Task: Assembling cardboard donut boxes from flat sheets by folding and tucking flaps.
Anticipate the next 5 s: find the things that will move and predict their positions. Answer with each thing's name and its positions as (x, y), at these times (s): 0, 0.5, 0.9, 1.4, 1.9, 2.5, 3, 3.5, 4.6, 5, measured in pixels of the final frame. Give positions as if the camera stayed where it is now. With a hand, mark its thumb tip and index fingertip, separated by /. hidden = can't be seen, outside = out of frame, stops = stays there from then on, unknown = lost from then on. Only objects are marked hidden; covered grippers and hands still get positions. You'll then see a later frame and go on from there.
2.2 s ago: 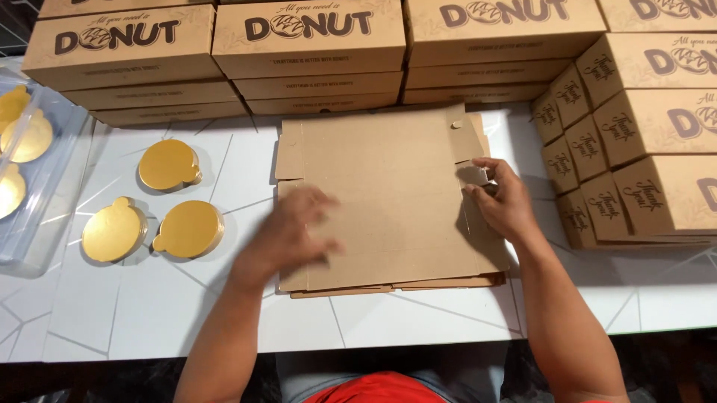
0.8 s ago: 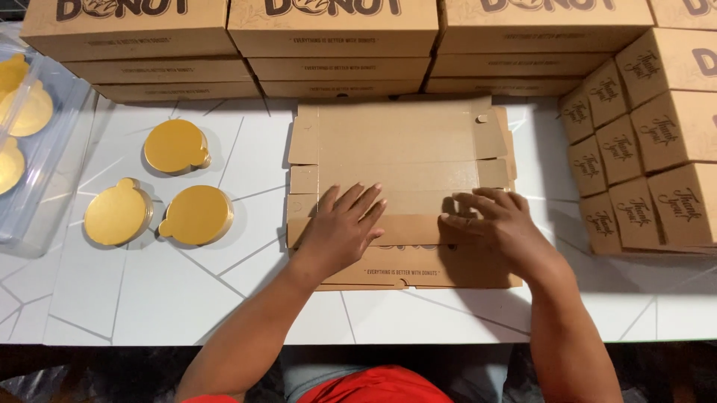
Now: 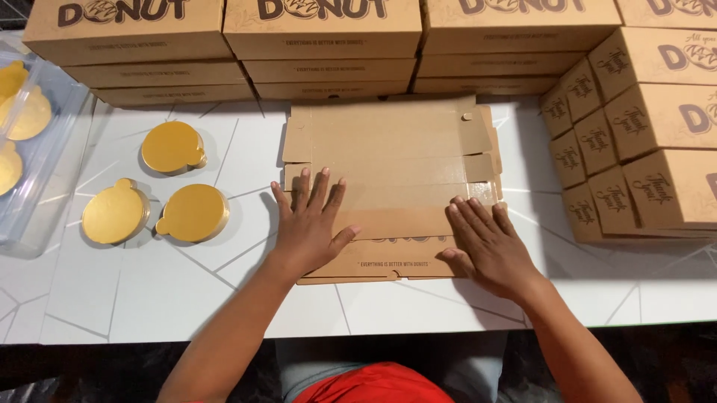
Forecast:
left hand: (358, 228)/(341, 182) (365, 244)/(360, 204) (357, 241)/(362, 211) (349, 231)/(351, 217) (355, 183)/(353, 179) (368, 215)/(355, 176) (345, 211)/(335, 173) (370, 225)/(357, 178) (368, 227)/(359, 180) (350, 226)/(343, 183)
right hand: (445, 252)/(452, 210) (417, 234)/(415, 201) (419, 236)/(412, 209) (462, 229)/(460, 226) (426, 191)/(426, 173) (417, 214)/(418, 176) (361, 221)/(366, 177) (415, 216)/(424, 175) (412, 228)/(419, 179) (412, 227)/(418, 178)

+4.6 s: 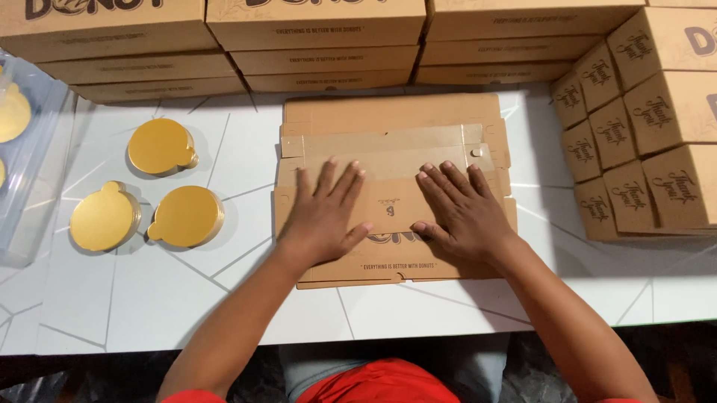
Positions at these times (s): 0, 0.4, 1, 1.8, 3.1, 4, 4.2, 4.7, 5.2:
left hand: (370, 228)/(360, 178) (350, 227)/(342, 182) (356, 225)/(348, 180) (371, 218)/(358, 171) (374, 213)/(360, 167) (369, 219)/(356, 170) (357, 220)/(339, 165) (347, 240)/(335, 221) (353, 162)/(346, 112)
right hand: (415, 228)/(422, 175) (416, 226)/(421, 174) (432, 229)/(439, 176) (390, 229)/(398, 172) (415, 216)/(418, 162) (415, 220)/(420, 166) (411, 231)/(418, 169) (437, 251)/(434, 241) (414, 255)/(411, 231)

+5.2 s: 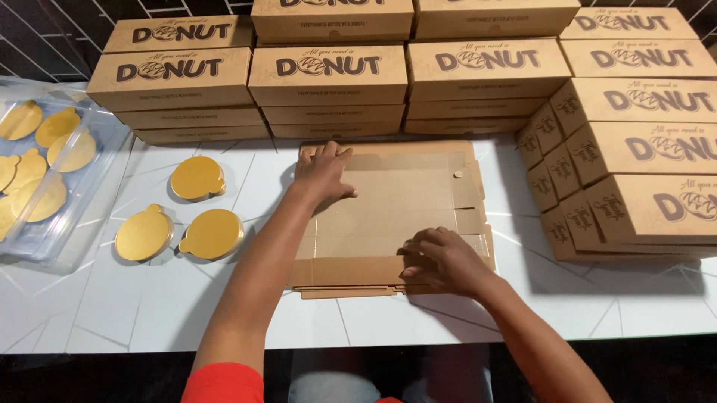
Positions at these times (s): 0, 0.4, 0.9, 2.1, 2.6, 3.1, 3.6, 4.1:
left hand: (354, 194)/(349, 154) (350, 198)/(365, 183) (349, 200)/(363, 182) (335, 181)/(335, 181) (334, 185)/(321, 174) (333, 188)/(316, 174) (327, 191)/(325, 189) (317, 215)/(329, 220)
right hand: (405, 271)/(403, 250) (411, 210)/(403, 177) (413, 201)/(420, 178) (420, 189)/(418, 182) (433, 185)/(434, 180) (435, 180)/(432, 168) (445, 185)/(447, 185) (440, 228)/(426, 211)

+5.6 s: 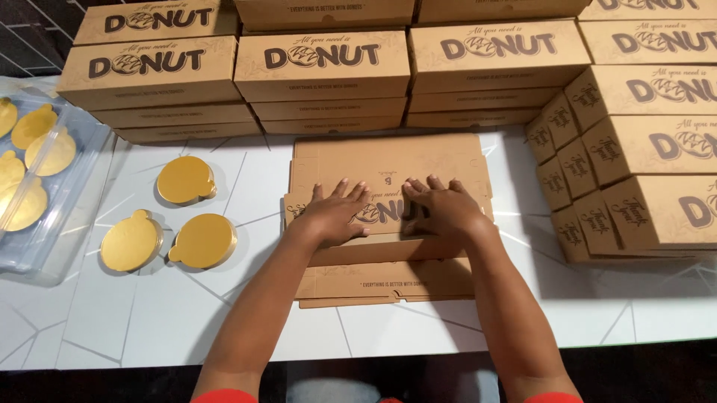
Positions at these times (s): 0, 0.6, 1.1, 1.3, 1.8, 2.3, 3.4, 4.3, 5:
left hand: (370, 232)/(367, 193) (357, 232)/(352, 192) (349, 234)/(344, 193) (336, 233)/(329, 195) (351, 230)/(347, 189) (297, 217)/(303, 177) (298, 188)/(274, 157) (311, 202)/(315, 176) (316, 208)/(322, 185)
right hand: (411, 228)/(405, 187) (436, 227)/(434, 185) (428, 230)/(426, 187) (429, 228)/(429, 185) (424, 227)/(420, 186) (475, 206)/(465, 173) (466, 177)/(468, 158) (462, 184)/(473, 166) (428, 173)/(438, 155)

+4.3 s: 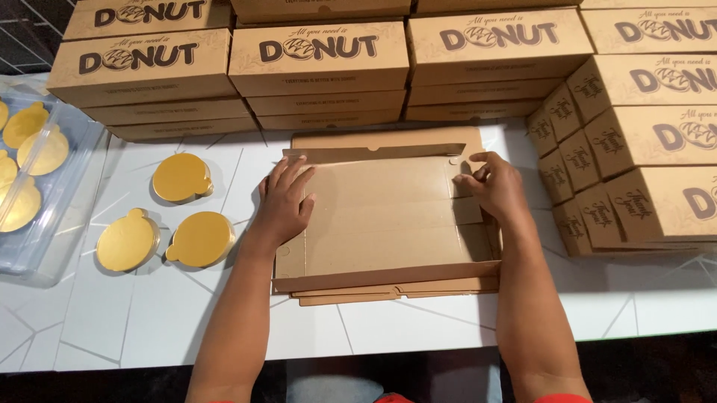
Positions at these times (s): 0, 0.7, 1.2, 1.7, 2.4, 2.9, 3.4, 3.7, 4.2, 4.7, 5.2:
left hand: (310, 199)/(313, 173) (315, 205)/(321, 181) (331, 213)/(320, 179) (331, 215)/(320, 180) (331, 212)/(320, 178) (329, 211)/(318, 178) (328, 212)/(317, 178) (329, 212)/(317, 176) (330, 213)/(318, 177) (330, 212)/(318, 177) (329, 204)/(314, 170)
right hand: (462, 179)/(473, 161) (427, 169)/(438, 150) (428, 181)/(429, 155) (427, 182)/(429, 155) (443, 186)/(463, 148) (438, 188)/(431, 168) (436, 189)/(432, 164) (436, 180)/(429, 158) (432, 175)/(426, 152) (445, 207)/(441, 180) (467, 211)/(466, 173)

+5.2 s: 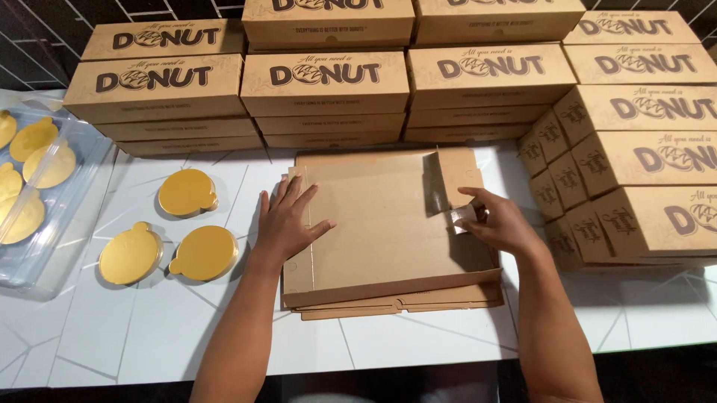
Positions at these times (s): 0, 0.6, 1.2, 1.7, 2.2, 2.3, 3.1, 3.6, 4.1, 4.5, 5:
left hand: (332, 221)/(317, 188) (333, 219)/(321, 191) (335, 220)/(321, 193) (335, 219)/(321, 191) (331, 209)/(315, 192) (332, 209)/(316, 192) (332, 211)/(315, 192) (333, 209)/(316, 191) (332, 208)/(315, 191) (334, 211)/(321, 197) (418, 269)/(433, 240)
right hand: (465, 229)/(463, 192) (446, 229)/(441, 207) (442, 233)/(435, 211) (478, 246)/(470, 217) (455, 265)/(482, 224) (459, 265)/(483, 221) (443, 305)/(449, 260) (466, 270)/(446, 245) (460, 277)/(440, 244) (448, 274)/(446, 253) (447, 272)/(447, 262)

